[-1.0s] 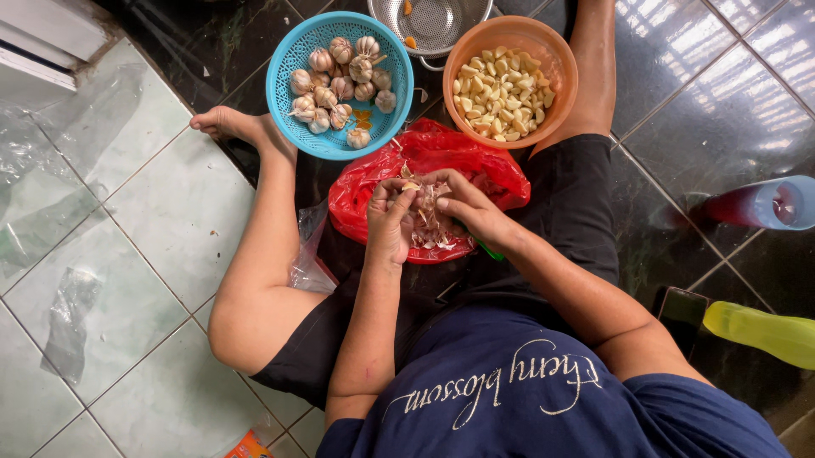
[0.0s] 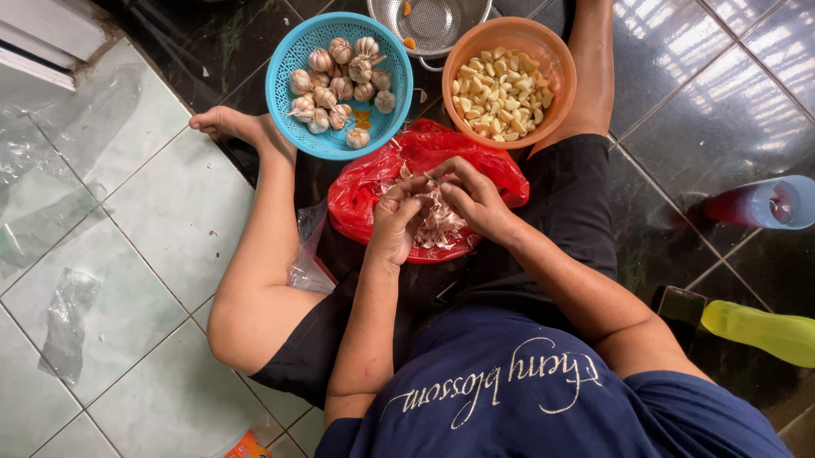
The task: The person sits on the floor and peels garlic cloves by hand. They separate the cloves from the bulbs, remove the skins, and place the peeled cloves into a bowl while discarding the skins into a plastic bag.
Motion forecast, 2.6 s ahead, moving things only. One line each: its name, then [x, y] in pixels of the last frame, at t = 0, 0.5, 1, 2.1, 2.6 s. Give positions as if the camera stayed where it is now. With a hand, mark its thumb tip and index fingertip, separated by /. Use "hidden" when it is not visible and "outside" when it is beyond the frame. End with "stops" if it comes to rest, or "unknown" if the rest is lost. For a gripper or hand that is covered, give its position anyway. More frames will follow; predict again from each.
garlic clove: [428, 187] [424, 186] [410, 184] stops
left hand: [428, 202]/[425, 180] [424, 195]/[419, 186] [410, 186]/[411, 174] [407, 187]/[405, 180] [411, 191]/[409, 185]
right hand: [440, 184]/[431, 174] [442, 191]/[432, 183] [444, 196]/[437, 186] [431, 208]/[417, 187] [430, 205]/[416, 190]

